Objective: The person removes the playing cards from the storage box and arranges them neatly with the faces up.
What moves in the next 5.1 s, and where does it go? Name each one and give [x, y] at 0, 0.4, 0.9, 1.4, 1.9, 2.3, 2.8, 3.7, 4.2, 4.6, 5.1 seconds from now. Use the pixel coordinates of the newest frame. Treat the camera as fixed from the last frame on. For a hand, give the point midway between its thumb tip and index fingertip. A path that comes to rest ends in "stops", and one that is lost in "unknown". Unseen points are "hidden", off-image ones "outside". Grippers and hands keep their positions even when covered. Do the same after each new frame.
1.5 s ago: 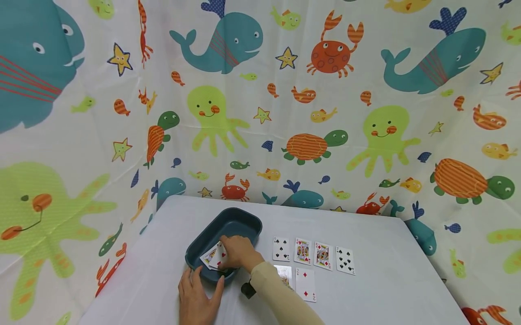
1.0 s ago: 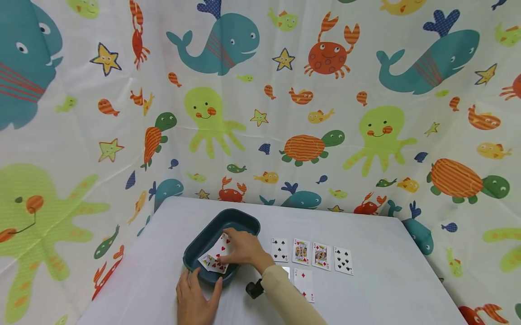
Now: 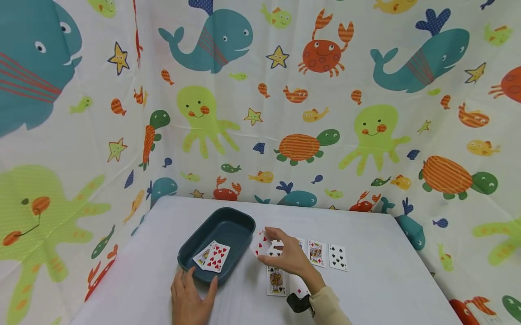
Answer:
three of hearts card: [261, 244] [288, 248] [313, 263] [320, 282] stops
ten of hearts card: [217, 257] [217, 257] [217, 257] [217, 257] [217, 257] [217, 257] [217, 257] [217, 257] [217, 257] [212, 252] [214, 247]
right hand: [256, 244] [284, 249] [307, 263] [315, 282] [311, 278] [298, 253] [270, 235] [223, 230] [209, 231] [205, 237] [206, 251]

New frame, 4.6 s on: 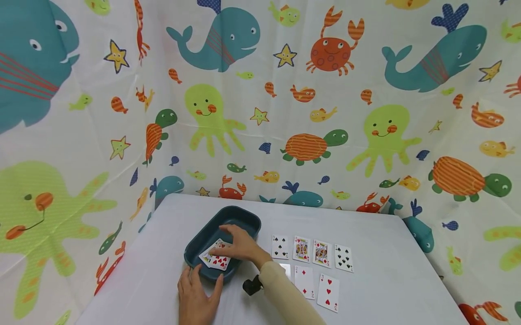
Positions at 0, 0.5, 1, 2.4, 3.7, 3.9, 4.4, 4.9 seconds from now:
ten of hearts card: [221, 259] [221, 253] [221, 253] [220, 246] [263, 232] [278, 235] [317, 244] [350, 256]
right hand: [210, 241] [212, 255] [212, 256] [214, 243] [260, 230] [274, 234] [314, 242] [347, 254]

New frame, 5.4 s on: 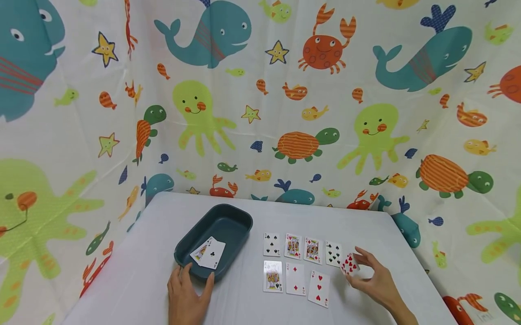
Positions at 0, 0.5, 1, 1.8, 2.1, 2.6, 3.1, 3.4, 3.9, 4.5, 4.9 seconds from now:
ten of hearts card: [350, 265] [348, 281] [347, 285] stops
right hand: [346, 262] [343, 281] [338, 286] [336, 272] [337, 261] [330, 251] [303, 242] [282, 237] [240, 234] [206, 240] [202, 248]

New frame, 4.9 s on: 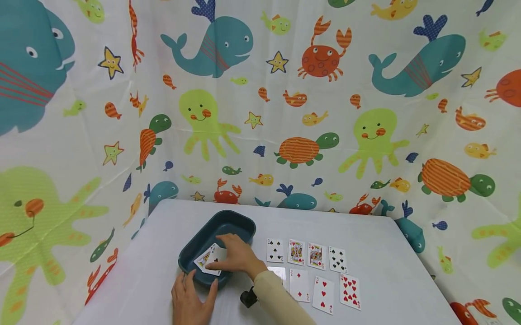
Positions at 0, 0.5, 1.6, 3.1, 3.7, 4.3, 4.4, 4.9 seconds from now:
ace of clubs card: [216, 260] [215, 259] [213, 260] [210, 239] [233, 232] [259, 243] [265, 247] [278, 266]
right hand: [206, 253] [209, 259] [209, 262] [206, 241] [231, 234] [258, 246] [264, 251] [277, 270]

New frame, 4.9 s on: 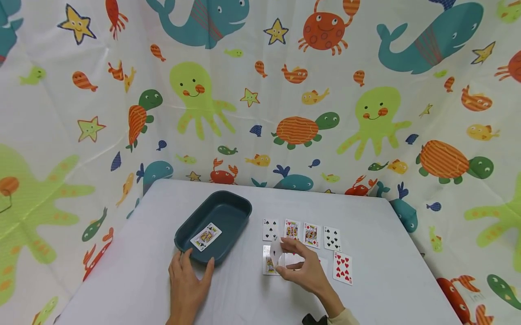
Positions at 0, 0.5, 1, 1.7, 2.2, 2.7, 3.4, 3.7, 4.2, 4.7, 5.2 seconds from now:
ace of clubs card: [275, 253] [276, 277] [274, 297] [272, 299] [272, 299] [268, 306] stops
right hand: [274, 255] [275, 282] [271, 300] [268, 302] [269, 301] [271, 264] [254, 235] [237, 228] [209, 225] [200, 227] [197, 238]

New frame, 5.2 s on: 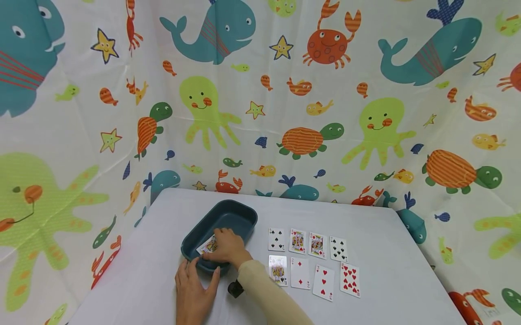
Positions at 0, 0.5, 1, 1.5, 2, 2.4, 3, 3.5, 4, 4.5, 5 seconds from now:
jack of spades card: [208, 246] [206, 248] [205, 249] [209, 241] [215, 234] [229, 236] [273, 247] [289, 264] [303, 294] [303, 314] hidden
right hand: [203, 246] [203, 249] [203, 251] [205, 240] [210, 232] [226, 234] [270, 247] [288, 265] [299, 293] [300, 312] unknown

